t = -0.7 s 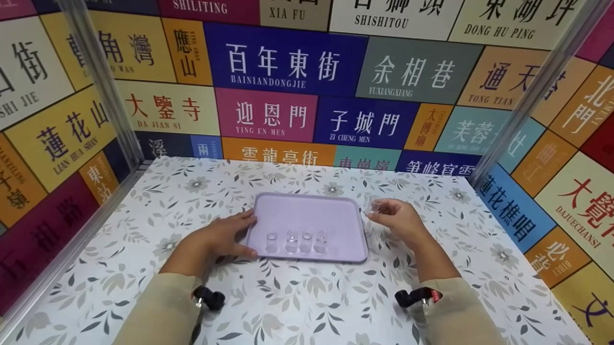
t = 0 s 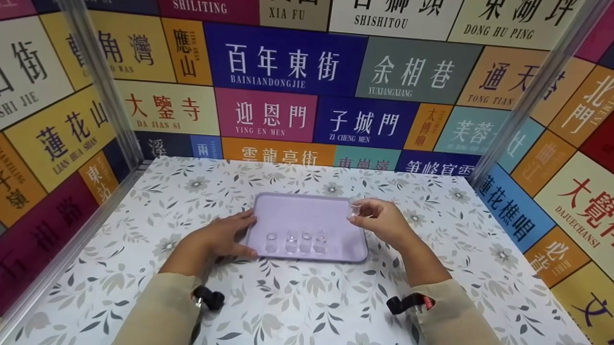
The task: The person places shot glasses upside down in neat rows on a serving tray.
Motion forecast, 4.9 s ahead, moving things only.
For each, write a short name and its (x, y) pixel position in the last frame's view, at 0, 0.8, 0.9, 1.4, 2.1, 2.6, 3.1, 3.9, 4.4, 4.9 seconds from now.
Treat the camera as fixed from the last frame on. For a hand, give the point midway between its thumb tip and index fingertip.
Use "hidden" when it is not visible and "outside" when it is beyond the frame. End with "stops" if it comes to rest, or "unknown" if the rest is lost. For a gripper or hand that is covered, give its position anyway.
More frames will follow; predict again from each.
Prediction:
clear shot glass: (353, 211) (342, 215) (341, 215) (340, 216) (343, 226) (338, 240) (336, 244) stops
right hand: (355, 208) (345, 214) (345, 212) (346, 211) (345, 220) (340, 232) (340, 236) (370, 197) (381, 192) (376, 192)

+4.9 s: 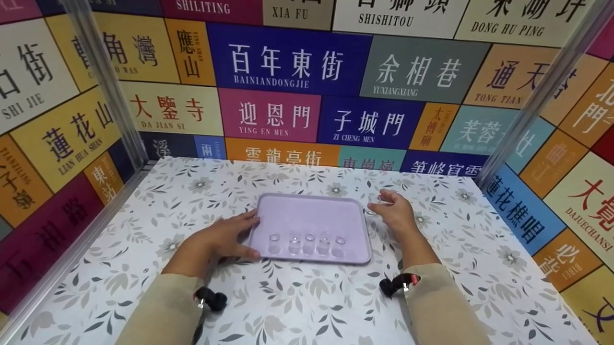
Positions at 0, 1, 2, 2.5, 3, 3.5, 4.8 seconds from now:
clear shot glass: hidden (373, 206) (370, 205) (365, 205) (365, 206) (360, 205) (358, 222)
right hand: (380, 193) (376, 202) (370, 202) (367, 208) (369, 208) (370, 203) (363, 213)

